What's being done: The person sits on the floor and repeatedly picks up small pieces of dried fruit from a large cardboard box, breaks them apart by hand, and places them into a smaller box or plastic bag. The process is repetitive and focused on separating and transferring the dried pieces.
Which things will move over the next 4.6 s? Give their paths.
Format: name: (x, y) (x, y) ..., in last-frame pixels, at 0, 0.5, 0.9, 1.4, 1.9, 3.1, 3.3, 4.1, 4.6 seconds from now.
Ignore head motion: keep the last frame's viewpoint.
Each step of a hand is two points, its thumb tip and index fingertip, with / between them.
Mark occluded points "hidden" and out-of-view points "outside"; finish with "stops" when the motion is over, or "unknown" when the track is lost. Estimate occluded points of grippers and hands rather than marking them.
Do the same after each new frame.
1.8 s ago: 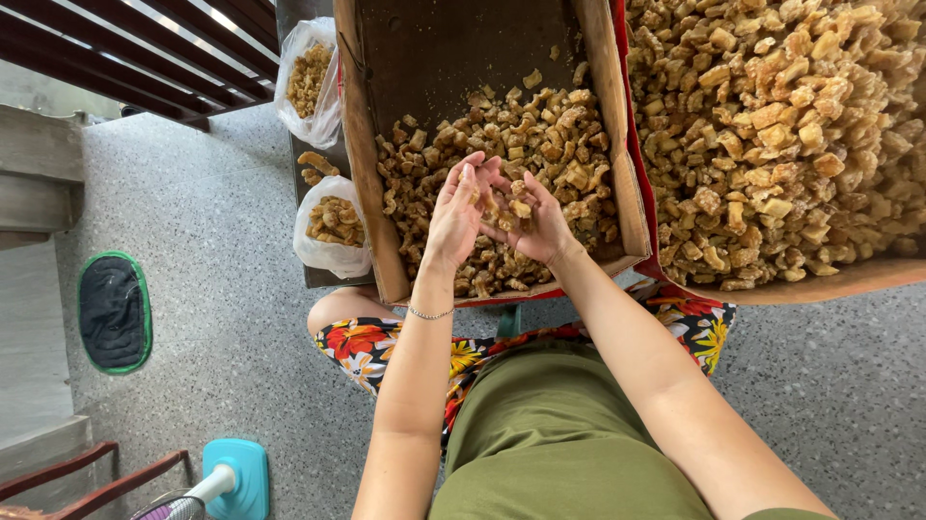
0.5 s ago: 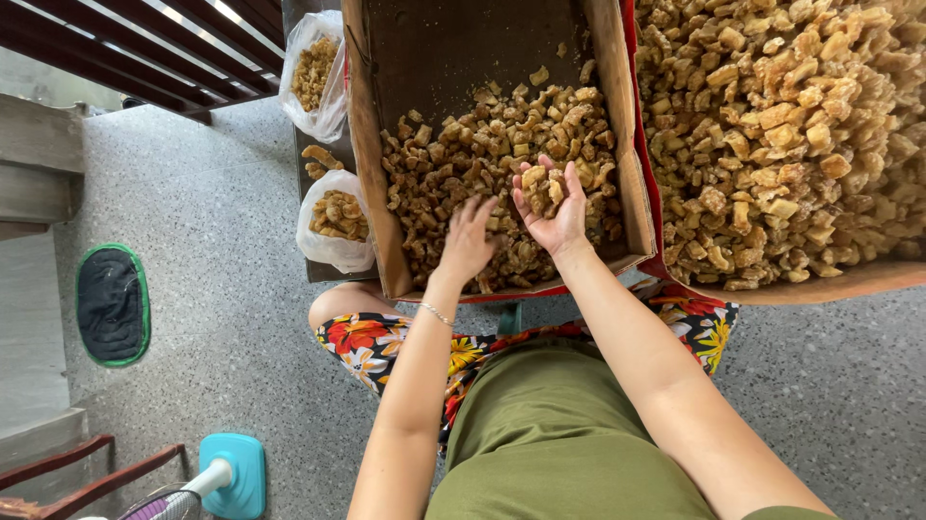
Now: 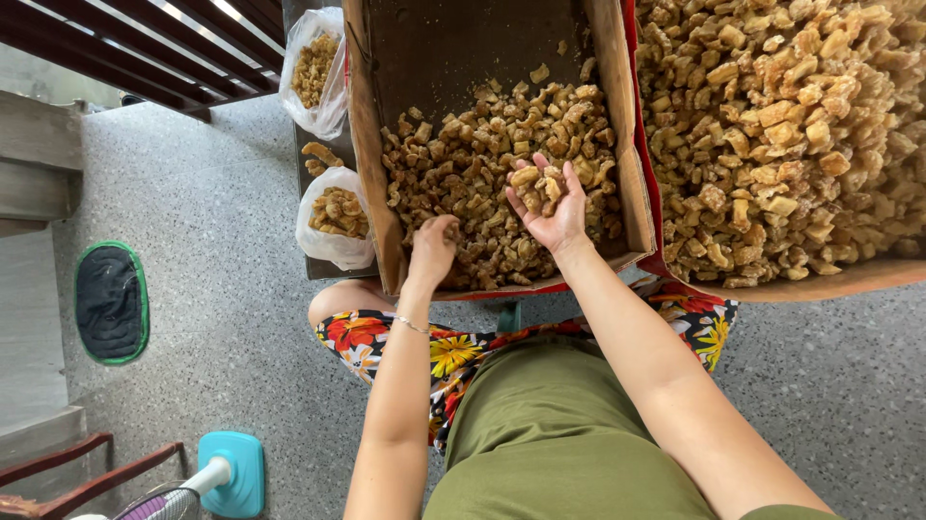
handful of dried fruit pieces: (538, 188) (532, 194) (529, 192) (527, 190) (529, 194) (637, 123) (811, 44) hidden hidden
left hand: (449, 239)/(455, 215) (515, 214)/(522, 178) (518, 207)/(509, 166) (471, 179)/(493, 176) (518, 207)/(522, 181) (456, 218)/(453, 203) (462, 217)/(453, 203) (487, 222)/(487, 219) (513, 263)/(530, 239)
right hand: (569, 163)/(538, 155) (555, 162)/(519, 160) (555, 161)/(519, 161) (562, 157)/(521, 158) (566, 162)/(517, 163) (700, 92)/(647, 87) (910, 24)/(832, 3) (591, 127)/(586, 133) (552, 172)/(546, 172)

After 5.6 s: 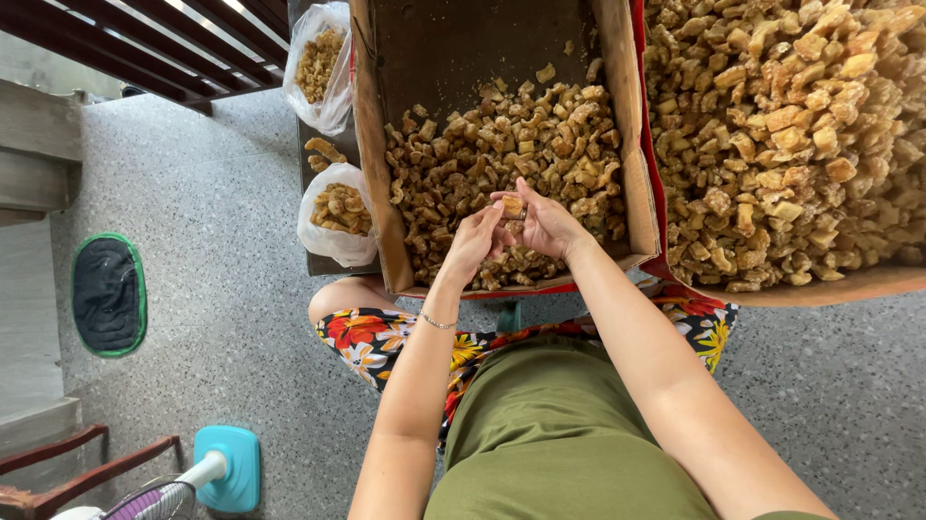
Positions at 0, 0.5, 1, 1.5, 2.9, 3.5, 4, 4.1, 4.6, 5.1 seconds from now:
handful of dried fruit pieces: (512, 208) (506, 207) (499, 205) (499, 205) (534, 199) (525, 203) stops
left hand: (496, 205)/(512, 217) (484, 198)/(501, 221) (492, 210)/(497, 200) (485, 210)/(494, 200) (471, 237)/(456, 207) (504, 213)/(496, 169) (478, 191)/(478, 176) (483, 199)/(480, 183) (508, 218)/(505, 205) (506, 192)/(500, 187)
right hand: (523, 177)/(494, 197) (512, 193)/(496, 203) (513, 193)/(506, 197) (511, 193)/(503, 197) (544, 168)/(530, 170) (547, 166)/(508, 174) (550, 162)/(503, 171) (550, 161)/(502, 174) stops

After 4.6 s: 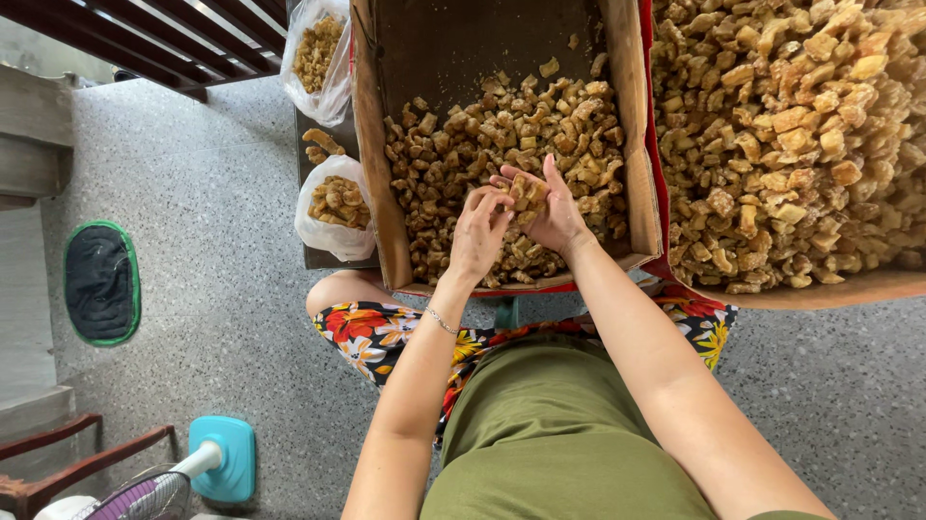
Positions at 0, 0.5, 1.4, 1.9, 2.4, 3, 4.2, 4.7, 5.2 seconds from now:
handful of dried fruit pieces: (528, 196) (526, 201) (521, 200) (524, 195) (540, 197) (537, 199) (544, 191) (536, 195) (603, 145)
left hand: (509, 215)/(506, 201) (507, 188)/(502, 183) (499, 187)/(499, 176) (524, 201)/(520, 179) (323, 202)/(321, 201) (341, 251)/(334, 244) (427, 195)/(433, 180) (459, 210)/(464, 189) (470, 209)/(473, 188)
right hand: (556, 156)/(503, 169) (552, 158)/(501, 173) (545, 162)/(501, 172) (539, 163)/(499, 174) (555, 166)/(538, 178) (552, 168)/(533, 179) (560, 166)/(544, 162) (558, 162)/(533, 165) (655, 113)/(608, 123)

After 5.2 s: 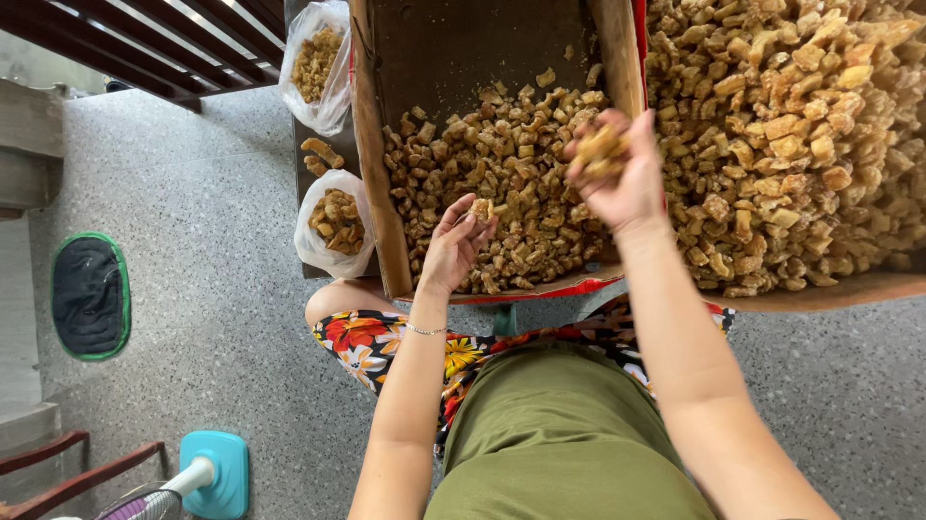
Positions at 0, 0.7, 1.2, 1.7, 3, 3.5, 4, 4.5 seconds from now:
handful of dried fruit pieces: hidden hidden hidden hidden (542, 199) (526, 205) (527, 195) (524, 212)
left hand: (470, 215)/(473, 195) (487, 215)/(485, 198) (481, 210)/(490, 201) (474, 210)/(488, 201) (466, 227)/(459, 213) (476, 228)/(480, 205) (502, 211)/(501, 188) (516, 210)/(520, 175)
right hand: (651, 120)/(605, 130) (496, 216)/(492, 187) (513, 213)/(502, 200) (506, 215)/(497, 205) (548, 174)/(535, 185) (538, 180)/(517, 184) (524, 196)/(521, 177) (543, 173)/(510, 193)

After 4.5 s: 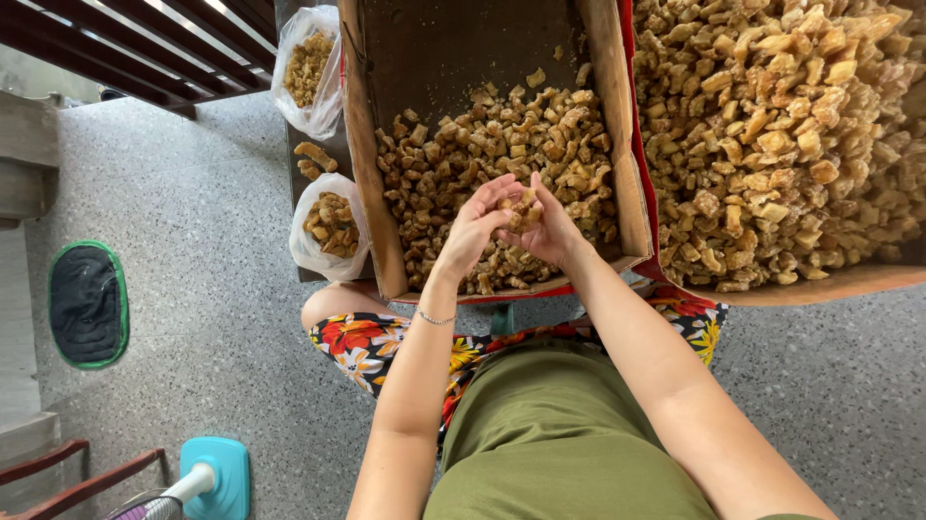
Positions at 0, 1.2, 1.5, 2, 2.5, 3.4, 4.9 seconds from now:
handful of dried fruit pieces: (521, 211) (545, 204) (545, 204) (545, 205) (543, 207) (546, 203) (514, 209)
golden dried fruit piece: hidden hidden hidden hidden (472, 199) (308, 222) hidden
left hand: (512, 209)/(515, 174) (455, 195)/(458, 181) (475, 205)/(471, 177) (477, 192)/(476, 174) (469, 214)/(470, 189) (317, 224)/(298, 211) (505, 228)/(503, 193)
right hand: (539, 172)/(506, 192) (552, 175)/(539, 180) (551, 176)/(540, 181) (550, 176)/(541, 180) (551, 176)/(541, 181) (552, 176)/(542, 181) (547, 170)/(510, 172)

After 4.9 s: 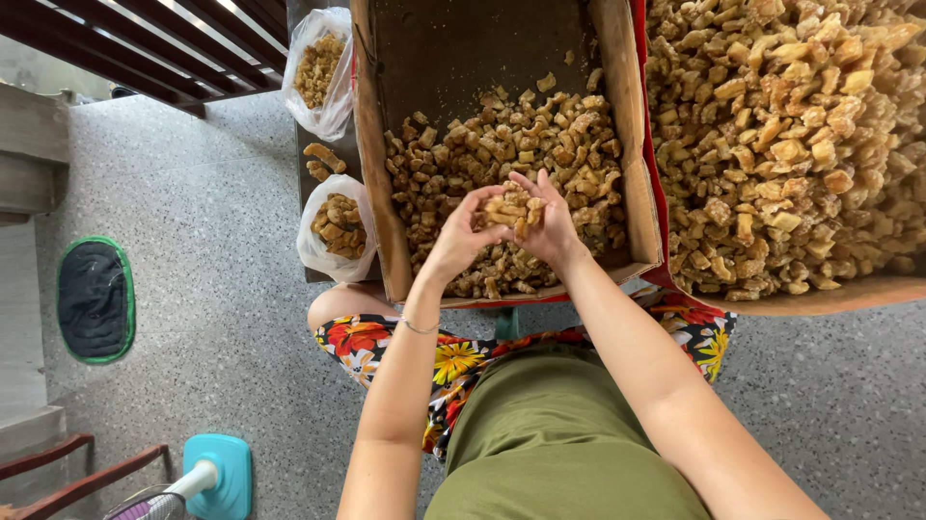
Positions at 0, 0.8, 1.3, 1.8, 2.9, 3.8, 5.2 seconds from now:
handful of dried fruit pieces: (514, 211) (517, 209) (522, 211) (519, 207) (534, 199) (532, 199) (653, 119)
left hand: (505, 230)/(502, 195) (518, 203)/(504, 199) (511, 181)/(515, 174) (464, 167)/(485, 160) (474, 212)/(458, 182) (512, 189)/(526, 164) (467, 218)/(465, 201)
right hand: (546, 172)/(509, 175) (550, 167)/(504, 177) (545, 169)/(509, 180) (541, 168)/(506, 176) (553, 170)/(533, 168) (557, 167)/(513, 170) (701, 92)/(665, 81)

